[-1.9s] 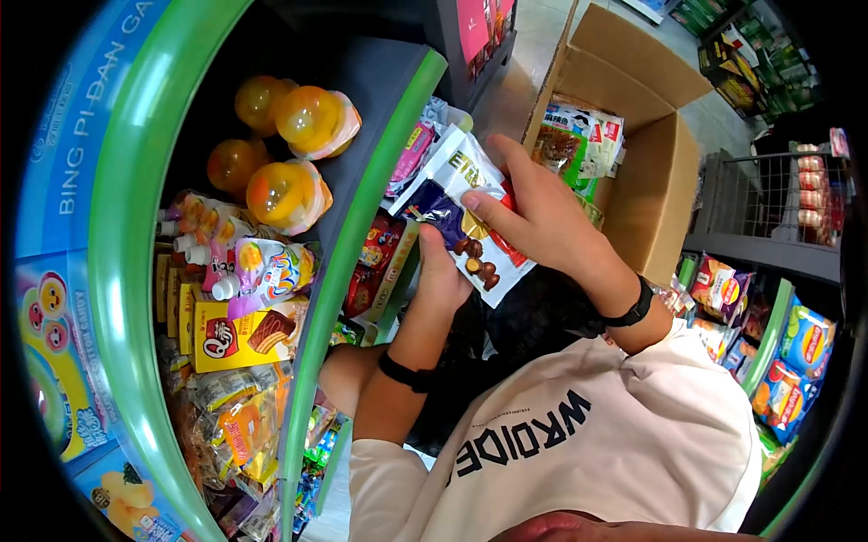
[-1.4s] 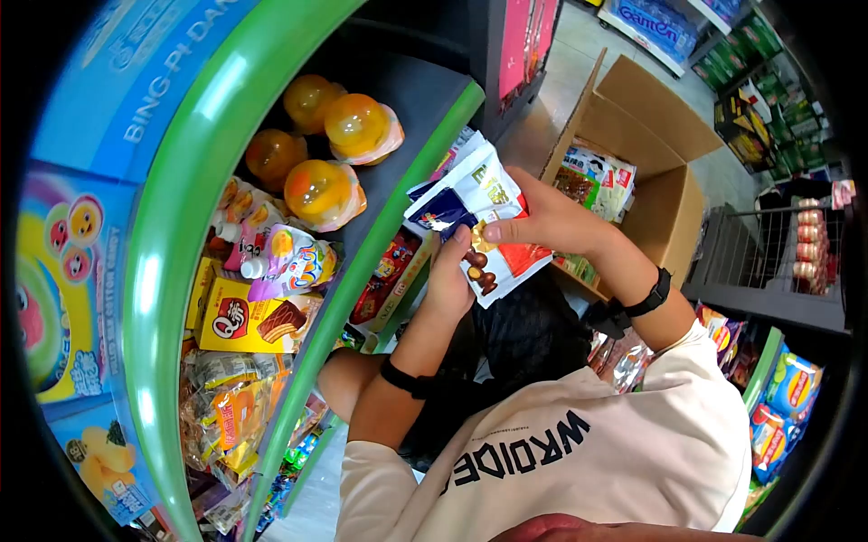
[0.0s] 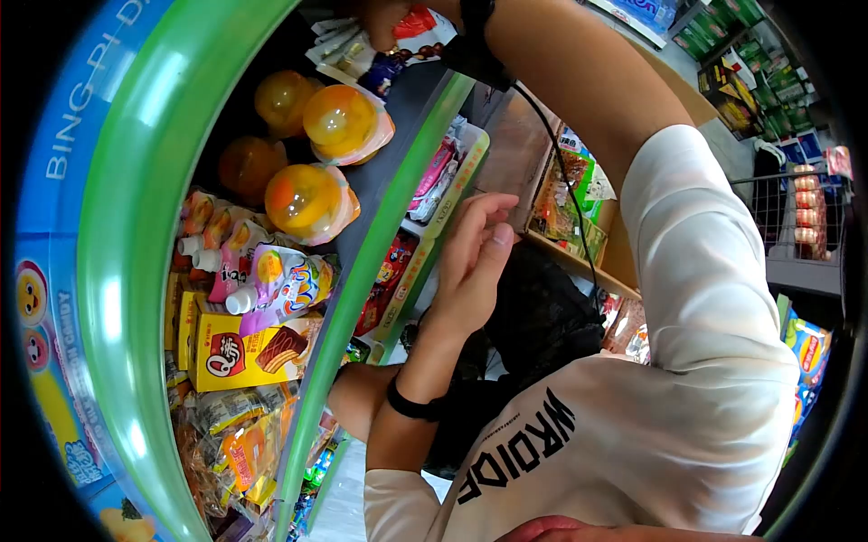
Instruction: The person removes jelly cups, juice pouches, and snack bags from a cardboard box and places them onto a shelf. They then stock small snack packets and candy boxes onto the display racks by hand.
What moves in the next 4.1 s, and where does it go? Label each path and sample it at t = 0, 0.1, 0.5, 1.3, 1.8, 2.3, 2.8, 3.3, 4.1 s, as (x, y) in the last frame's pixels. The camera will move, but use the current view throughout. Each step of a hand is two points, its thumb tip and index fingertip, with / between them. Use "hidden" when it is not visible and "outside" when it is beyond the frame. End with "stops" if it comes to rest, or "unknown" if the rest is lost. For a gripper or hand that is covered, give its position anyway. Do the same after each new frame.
bunch of white and blue chocolate snack bags: (384, 46) (386, 50) (405, 59) (389, 73) (377, 80) (371, 78) (364, 67) (368, 63) (384, 85)
left hand: (506, 220)/(515, 198) (511, 222)/(516, 200) (522, 229)/(520, 206) (551, 269)/(546, 217) (555, 274)/(551, 218) (561, 278)/(554, 223) (564, 277)/(555, 230) stops
right hand: (410, 39)/(400, 29) (418, 41)/(407, 28) (397, 33)/(362, 29) (342, 52)/(324, 47) (330, 69)/(312, 30) (336, 72)/(324, 43) (357, 79)/(342, 59) (353, 74)/(343, 52) (329, 68)/(320, 62)

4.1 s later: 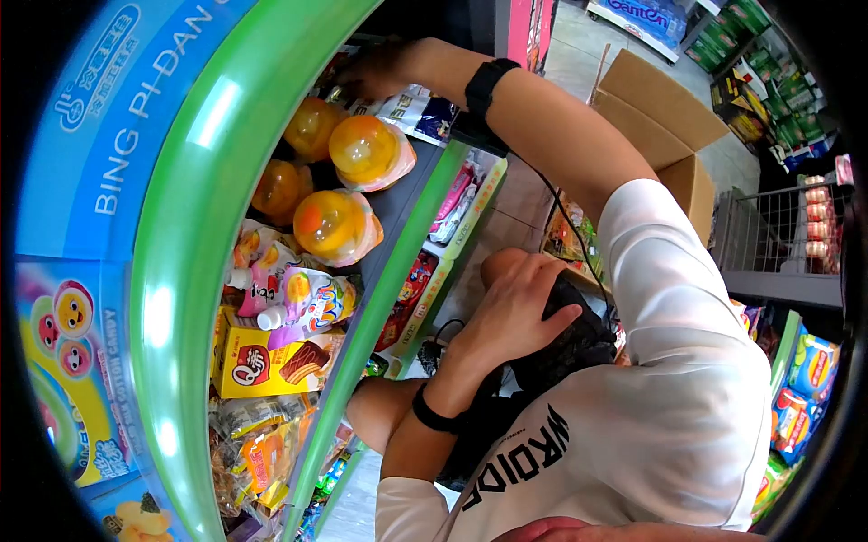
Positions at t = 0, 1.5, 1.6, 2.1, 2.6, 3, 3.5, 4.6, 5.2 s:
open cardboard box: (637, 169) (603, 231) (599, 235) (590, 243) (628, 233) (628, 225) (627, 219) (598, 248) (612, 253)
bunch of clear red spicy snack packets: hidden (681, 331) (681, 331) (681, 331) (681, 331) (666, 344) (656, 361) (561, 226) (530, 260)
left hand: (575, 306)/(564, 260) (600, 291)/(600, 273) (591, 276)/(590, 262) (551, 283)/(560, 251) (559, 287)/(567, 252) (582, 297)/(594, 276) (579, 300)/(589, 279) (556, 353)/(568, 333) (553, 352)/(565, 332)
right hand: (352, 93)/(342, 86) (633, 318)/(636, 306) (634, 314)/(635, 305) (634, 308)/(631, 297) (604, 411)/(614, 408) (644, 361)/(658, 372) (643, 380)/(646, 377) (605, 250)/(609, 243) (619, 397)/(607, 408)

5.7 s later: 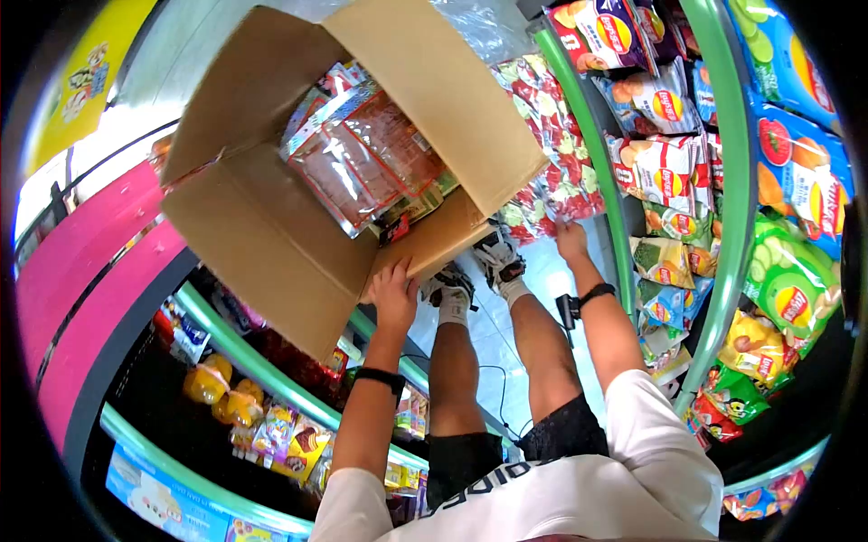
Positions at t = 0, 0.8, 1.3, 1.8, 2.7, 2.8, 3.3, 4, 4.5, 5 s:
open cardboard box: (346, 169) (334, 185) (330, 191) (355, 238) (423, 333) stops
large clear bag of red and cream snacks: (549, 146) (560, 521) (340, 200) (400, 226) stops
left hand: (412, 276)/(404, 255) (421, 297)/(407, 260) (439, 309)/(425, 281) (432, 326)/(421, 297) outside outside outside outside outside outside
right hand: (556, 217)/(557, 231) (664, 508)/(651, 524) (382, 330)/(409, 333) (555, 307)/(557, 304) (653, 503)/(666, 488) outside/(637, 529) outside outside outside outside

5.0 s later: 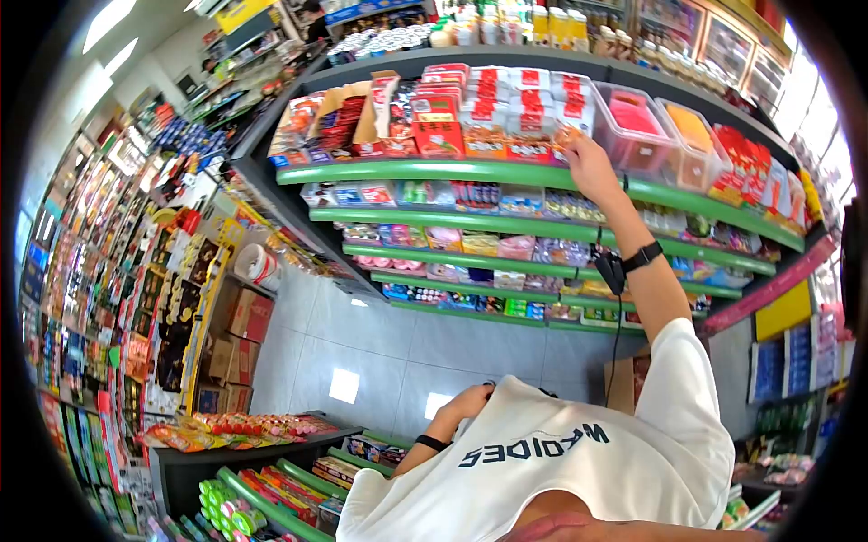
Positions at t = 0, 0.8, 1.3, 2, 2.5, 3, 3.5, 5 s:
left hand: (498, 400)/(498, 395) (483, 387)/(486, 378) (446, 398)/(445, 391) (506, 344)/(504, 336) (669, 185)/(672, 172) (683, 157)/(681, 140) stops
right hand: (570, 148)/(572, 147) (562, 169)/(567, 139) (636, 145)/(637, 129) (671, 149)/(677, 124) (690, 157)/(693, 155) (739, 191)/(744, 186) (726, 193)/(731, 193) (786, 208)/(786, 207)

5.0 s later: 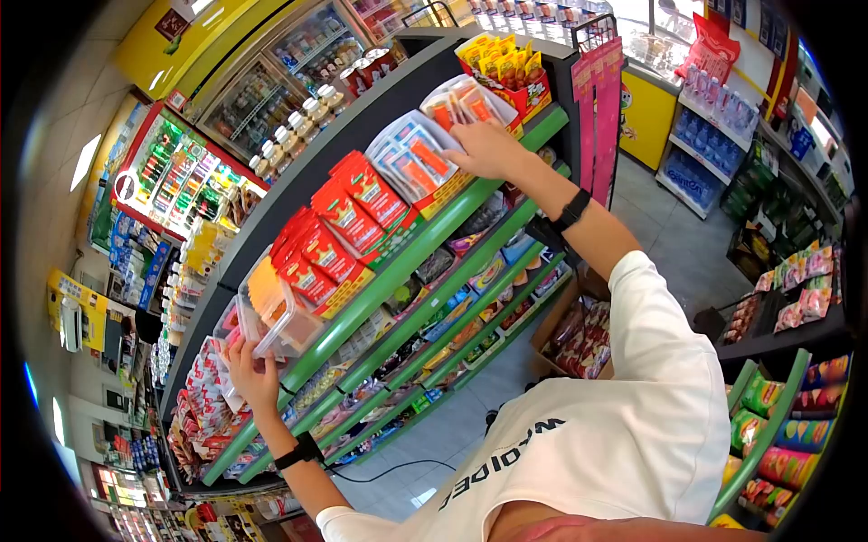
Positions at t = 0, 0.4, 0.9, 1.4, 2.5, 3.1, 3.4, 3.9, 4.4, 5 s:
left hand: (268, 349)/(255, 340) (265, 352)/(254, 341) (264, 351)/(253, 343) (264, 351)/(253, 343) (264, 353)/(251, 347) (266, 349)/(254, 343) (264, 351)/(253, 345) (258, 421)/(250, 414) (362, 508)/(374, 516) (360, 511)/(368, 513)
right hand: (460, 145)/(466, 137) (524, 98)/(518, 92) (524, 110)/(520, 103) (528, 197)/(515, 181) (455, 263)/(431, 227) (454, 263)/(432, 226) (455, 258)/(433, 223) (453, 246)/(439, 210) (404, 332)/(396, 330) (288, 433)/(278, 425)

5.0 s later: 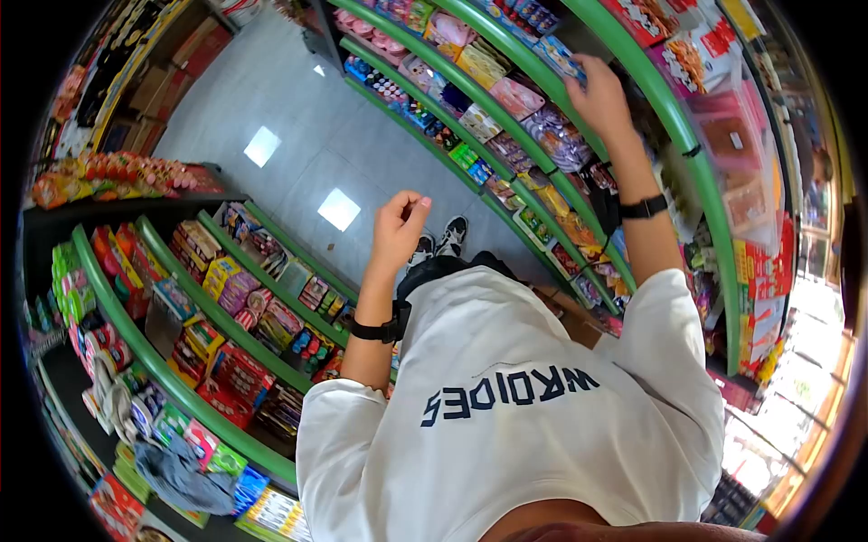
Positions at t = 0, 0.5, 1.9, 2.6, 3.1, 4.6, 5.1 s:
small blue candy box: (560, 58) (554, 53) (407, 105) (570, 127) hidden hidden hidden
white candy display carton: (572, 43) (572, 43) (572, 43) (572, 43) (572, 43) (578, 50) (397, 76)
left hand: (424, 197)/(421, 210) (361, 192)/(361, 195) (396, 131)/(405, 116) (539, 119)/(538, 127) (504, 128)/(510, 123) (317, 135)/(325, 133) (361, 116)/(359, 97)
right hand: (569, 74)/(576, 56) (556, 59)/(562, 42) (420, 122)/(422, 93) (570, 172)/(596, 145) (647, 137)/(657, 135) (568, 63)/(571, 58) (395, 154)/(393, 148)

